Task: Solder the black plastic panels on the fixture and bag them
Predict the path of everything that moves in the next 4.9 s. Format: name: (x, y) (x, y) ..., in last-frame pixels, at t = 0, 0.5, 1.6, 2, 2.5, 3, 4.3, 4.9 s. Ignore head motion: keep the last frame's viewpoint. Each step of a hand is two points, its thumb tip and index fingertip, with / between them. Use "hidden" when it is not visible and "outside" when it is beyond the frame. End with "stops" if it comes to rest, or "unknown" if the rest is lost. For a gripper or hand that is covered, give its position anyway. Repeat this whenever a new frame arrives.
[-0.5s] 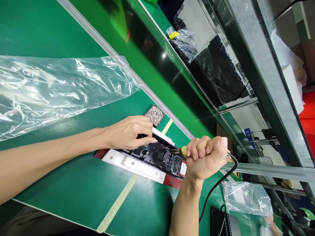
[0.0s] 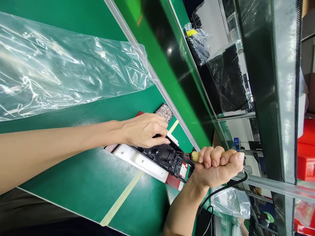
yellow-handled corded soldering iron: (209, 159) (212, 162) (221, 172) (223, 172) (223, 167) (224, 162) stops
left hand: (169, 141)/(158, 141) (168, 141)/(157, 141) (163, 140)/(158, 141) (164, 140)/(157, 140) (164, 139)/(158, 141) (164, 139)/(158, 141) (161, 137)/(160, 142) (161, 138)/(160, 142)
right hand: (239, 152)/(222, 164) (240, 151)/(221, 165) (243, 156)/(219, 163) (245, 157)/(219, 163) unknown

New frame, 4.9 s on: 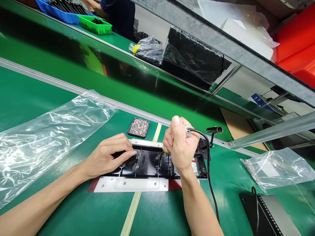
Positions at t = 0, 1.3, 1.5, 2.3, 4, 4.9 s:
right hand: (174, 116)/(176, 138) (175, 116)/(175, 137) (175, 116)/(176, 138) (174, 116)/(175, 137) (173, 124)/(176, 142) (183, 121)/(179, 142)

